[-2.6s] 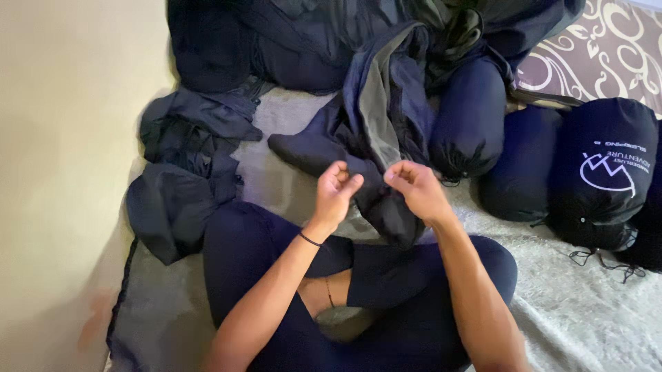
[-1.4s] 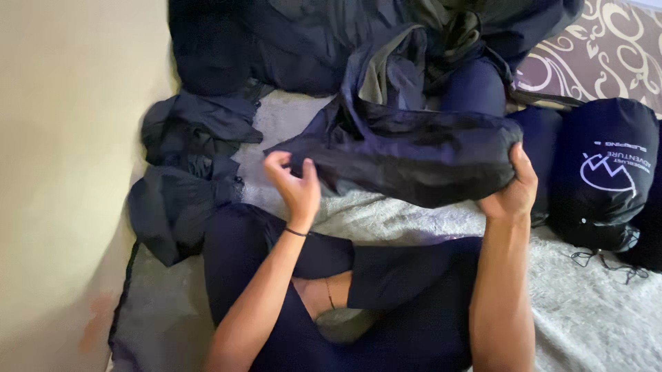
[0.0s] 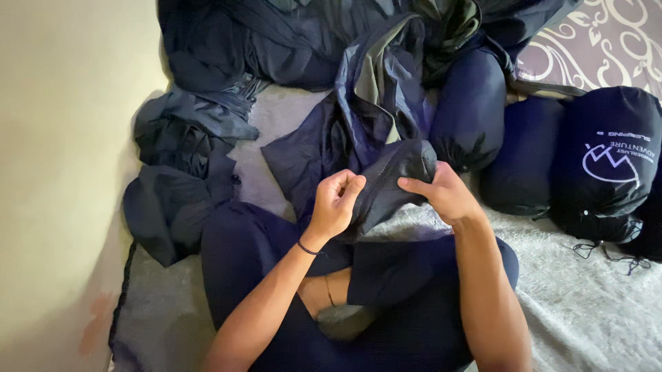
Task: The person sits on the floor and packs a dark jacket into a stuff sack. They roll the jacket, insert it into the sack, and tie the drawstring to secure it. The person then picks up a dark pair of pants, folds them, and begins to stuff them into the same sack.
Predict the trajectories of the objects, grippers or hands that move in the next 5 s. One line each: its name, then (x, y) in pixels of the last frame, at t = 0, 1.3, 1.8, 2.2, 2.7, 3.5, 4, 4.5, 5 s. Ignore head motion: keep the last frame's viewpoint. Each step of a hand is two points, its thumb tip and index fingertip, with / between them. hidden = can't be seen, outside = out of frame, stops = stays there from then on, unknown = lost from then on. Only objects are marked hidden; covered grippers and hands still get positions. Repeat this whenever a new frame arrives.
left hand: (364, 182)/(359, 202) (373, 198)/(367, 201) (350, 177)/(346, 194) (330, 164)/(330, 174) (315, 155)/(317, 163) (372, 193)/(358, 210) (361, 182)/(346, 210) (364, 189)/(348, 207) (361, 182)/(355, 201)
right hand: (394, 184)/(398, 183) (426, 177)/(430, 159) (429, 162)/(435, 143) (450, 152)/(452, 145) (461, 146)/(460, 147) (378, 200)/(381, 205) (384, 194)/(391, 204) (377, 199)/(382, 198) (378, 195)/(383, 200)

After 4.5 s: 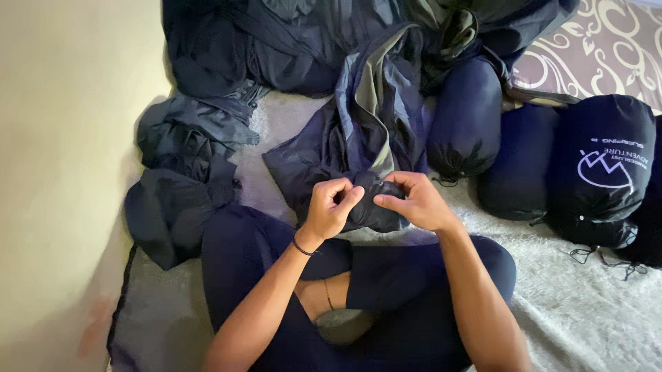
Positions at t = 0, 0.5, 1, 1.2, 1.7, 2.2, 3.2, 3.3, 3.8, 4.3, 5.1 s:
left hand: (364, 192)/(348, 211) (361, 186)/(355, 204) (356, 184)/(353, 202) (358, 184)/(352, 203) (359, 186)/(354, 202) (372, 193)/(352, 190) (320, 173)/(321, 181) (323, 178)/(330, 197) (372, 204)/(355, 217) (375, 213)/(368, 225) (351, 184)/(346, 193)
right hand: (377, 202)/(382, 202) (377, 199)/(383, 204) (386, 189)/(382, 201) (376, 196)/(378, 183) (382, 180)/(382, 185) (377, 186)/(376, 186) (424, 160)/(423, 163) (417, 163)/(417, 165) (375, 220)/(387, 193) (383, 207)/(387, 185) (386, 192)/(389, 172)

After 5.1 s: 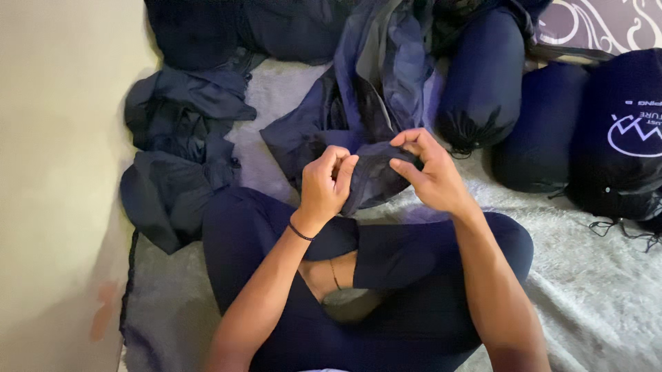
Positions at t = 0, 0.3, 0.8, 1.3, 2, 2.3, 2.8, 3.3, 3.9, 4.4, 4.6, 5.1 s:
dark nylon jacket with olive lining: (360, 119) (359, 119) (359, 119) (361, 118) (359, 121) (360, 122) (359, 124) (359, 120) (361, 120) (357, 119) (359, 118) (375, 128)
left hand: (354, 160)/(349, 170) (357, 162)/(349, 170) (364, 170)/(351, 177) (361, 169)/(350, 175) (376, 180)/(354, 197) (374, 178)/(350, 198) (371, 182)/(343, 192) (372, 169)/(353, 190) (362, 162)/(353, 187) (385, 189)/(360, 194) (378, 192)/(358, 192) (358, 249)/(357, 239)
right hand: (392, 167)/(397, 145) (396, 163)/(395, 148) (381, 198)/(381, 168) (387, 193)/(388, 160) (379, 199)/(378, 166) (381, 202)/(381, 170) (386, 196)/(389, 168) (377, 192)/(382, 184) (390, 188)/(394, 183) (386, 180)/(387, 181) (387, 172)/(390, 174) (455, 115)/(456, 121)

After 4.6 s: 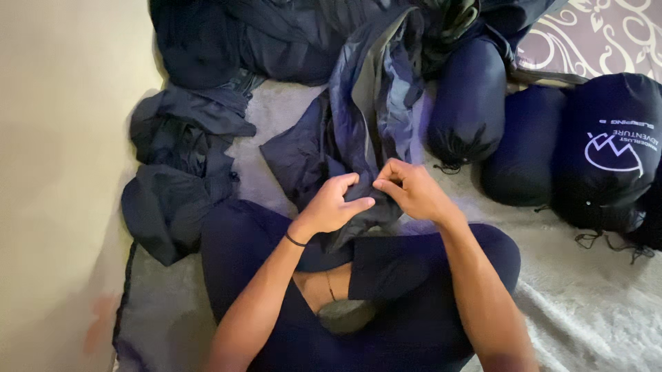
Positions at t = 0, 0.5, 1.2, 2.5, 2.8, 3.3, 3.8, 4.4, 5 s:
dark nylon jacket with olive lining: (354, 134) (369, 143) (358, 146) (351, 147) (351, 150) stops
left hand: (373, 204)/(353, 204) (354, 258)/(352, 250) (363, 177)/(366, 184) (356, 178)/(340, 199) (368, 196)/(349, 204) (351, 165)/(349, 180) (359, 177)/(361, 192) (354, 174)/(337, 165) (361, 173)/(354, 186)
right hand: (381, 185)/(383, 187) (444, 132)/(445, 138) (394, 166)/(414, 146) (374, 201)/(385, 212) (378, 172)/(379, 187) (371, 176)/(370, 198) (368, 169)/(361, 183) (382, 162)/(384, 180) (367, 171)/(373, 188)

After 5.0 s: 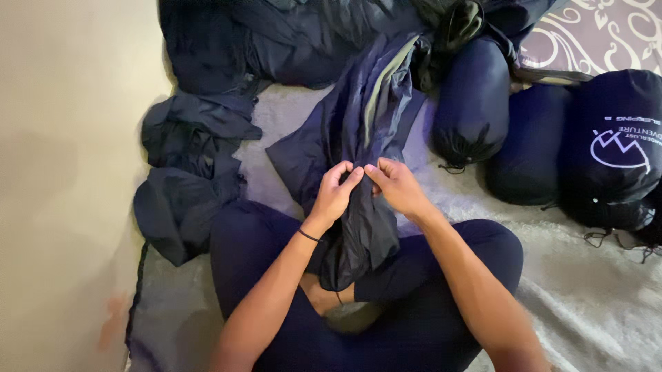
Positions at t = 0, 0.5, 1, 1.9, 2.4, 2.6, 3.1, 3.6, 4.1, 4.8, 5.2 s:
left hand: (364, 172)/(357, 185) (364, 174)/(356, 173) (363, 168)/(364, 175) (366, 171)/(365, 181) (355, 167)/(356, 175) (353, 167)/(350, 171) (366, 174)/(360, 173) (367, 179)/(362, 182) (371, 187)/(362, 183) (373, 190)/(364, 185) (375, 188)/(369, 184)
right hand: (371, 171)/(377, 187) (375, 168)/(381, 183) (374, 173)/(382, 186) (377, 173)/(388, 188) (378, 173)/(387, 187) (374, 176)/(384, 189) (375, 172)/(384, 187) (373, 179)/(386, 159) (370, 179)/(373, 174) (373, 174)/(375, 176) (384, 165)/(388, 167)

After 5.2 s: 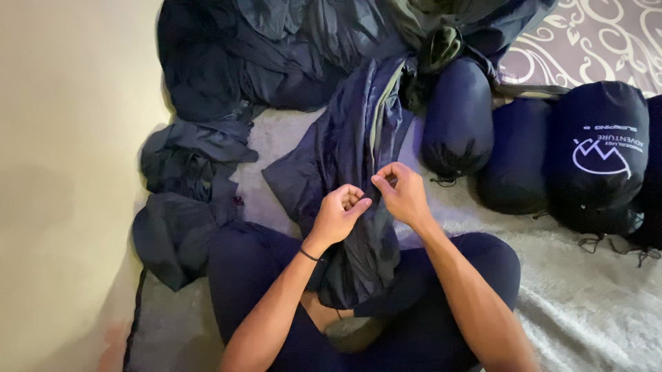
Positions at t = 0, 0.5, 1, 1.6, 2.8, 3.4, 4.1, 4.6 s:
left hand: (369, 204)/(363, 201) (373, 215)/(367, 210) (368, 201)/(358, 203) (361, 191)/(362, 185) (341, 178)/(345, 180) (300, 195)/(292, 192) (299, 177)/(297, 157) (302, 170)/(308, 165)
right hand: (377, 181)/(381, 183) (394, 163)/(396, 168) (367, 184)/(377, 197) (366, 185)/(373, 199) (372, 229)/(392, 231) (350, 207)/(354, 208) (411, 162)/(405, 167) (396, 173)/(421, 159)

